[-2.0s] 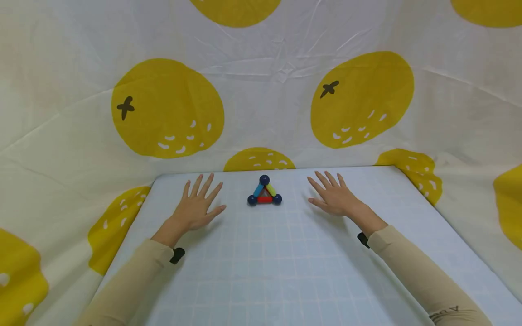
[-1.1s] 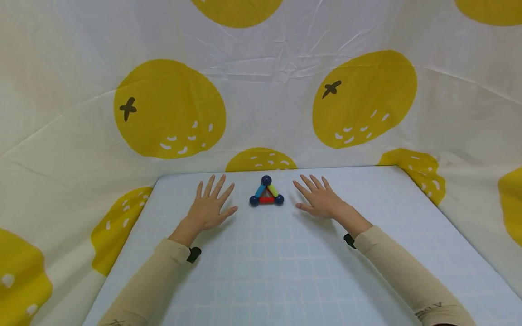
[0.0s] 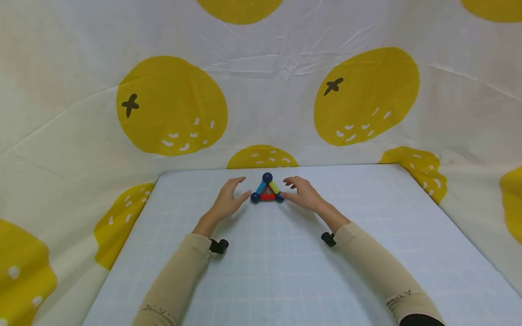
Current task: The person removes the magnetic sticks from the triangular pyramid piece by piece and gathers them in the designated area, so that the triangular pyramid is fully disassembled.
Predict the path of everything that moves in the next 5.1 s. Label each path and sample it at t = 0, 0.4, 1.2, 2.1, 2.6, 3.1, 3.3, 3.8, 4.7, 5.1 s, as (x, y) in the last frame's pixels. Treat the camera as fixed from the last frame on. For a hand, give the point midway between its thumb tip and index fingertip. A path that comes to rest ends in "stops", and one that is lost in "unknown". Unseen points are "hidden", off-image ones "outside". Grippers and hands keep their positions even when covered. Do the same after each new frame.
dark blue magnetic ball: (268, 177) (268, 177) (267, 178) (263, 176) (252, 176) (243, 189) (242, 194) (241, 201) stops
dark blue magnetic ball: (254, 197) (254, 197) (254, 197) (254, 197) (256, 202) (262, 208) stops
light blue magnetic stick: (261, 187) (261, 187) hidden (260, 189) (255, 190) (253, 199) (252, 201) (252, 206) stops
yellow-green magnetic stick: (274, 187) (274, 187) (273, 186) (274, 186) (279, 185) (289, 187) (291, 189) (294, 193) (295, 198) (295, 199)
red magnetic stick: hidden hidden hidden hidden (258, 181) (253, 189) (252, 191) (252, 196) stops
left hand: (247, 185) (253, 182) (266, 177) (263, 174) (252, 173) (241, 187) (240, 193) (239, 200) stops
right hand: (282, 189) (276, 189) (270, 188) (272, 187) (277, 188) (286, 192) (288, 193) (293, 195) (294, 201) (294, 202)

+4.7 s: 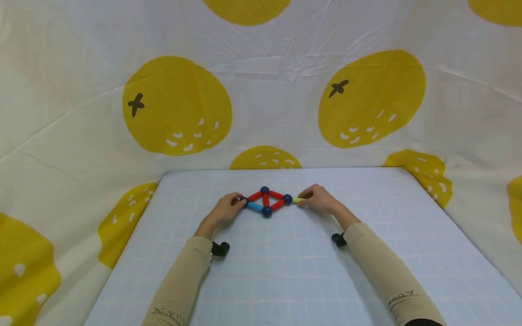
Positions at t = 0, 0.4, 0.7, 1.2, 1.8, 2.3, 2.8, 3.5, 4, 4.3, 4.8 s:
right hand: (298, 203) (298, 203) (299, 203) (299, 203) (290, 196) (263, 197) (254, 207) (254, 212) (254, 206) (253, 197) (251, 200)

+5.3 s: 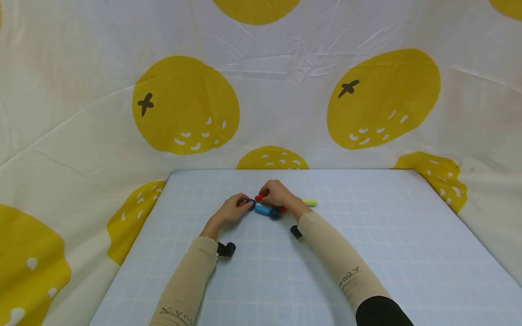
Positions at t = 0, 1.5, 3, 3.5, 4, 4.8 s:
dark blue magnetic ball: (250, 204) (231, 191) stops
red magnetic stick: (260, 197) (262, 197) (264, 196) (262, 197) (257, 197) (226, 213)
left hand: (248, 203) (228, 191) (259, 200) (259, 201) (255, 202) (222, 217)
right hand: (258, 199) (271, 194) stops

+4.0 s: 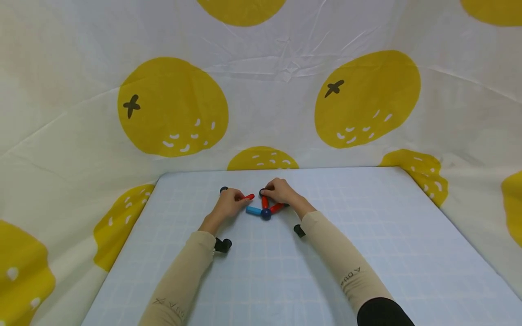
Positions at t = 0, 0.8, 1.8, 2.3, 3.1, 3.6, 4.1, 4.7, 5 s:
light blue magnetic stick: (254, 211) (254, 211) (254, 211) (254, 211) (253, 212) (252, 214) (252, 213) (213, 205) (198, 208)
red magnetic stick: (248, 197) (217, 214) (213, 216) stops
left hand: (245, 202) (213, 218) (206, 220) (234, 215) (254, 215) (253, 219) (252, 218) (213, 211) (197, 211)
right hand: (261, 192) (262, 193) (271, 190) (270, 205) (264, 215) stops

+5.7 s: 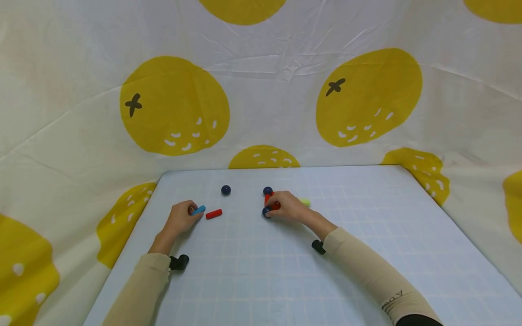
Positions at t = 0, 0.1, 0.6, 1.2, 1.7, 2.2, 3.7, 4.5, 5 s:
left hand: (196, 213) (196, 214) (198, 206) (239, 210) (263, 215) stops
right hand: (265, 213) (265, 213) (272, 207) (278, 212) (277, 212) (276, 213) (275, 205) (268, 203) (268, 204)

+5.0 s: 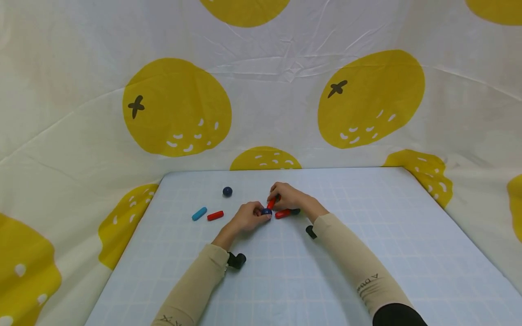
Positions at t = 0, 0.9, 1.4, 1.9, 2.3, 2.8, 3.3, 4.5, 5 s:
dark blue magnetic ball: (267, 213) (245, 207) (215, 193) (211, 194) (212, 194) (218, 187) stops
left hand: (267, 217) (244, 209) (212, 194) (208, 196) (205, 196) (215, 194) (255, 208) (268, 209) (267, 212)
right hand: (269, 206) (269, 206) (269, 205) (268, 205) (270, 200) (275, 192) stops

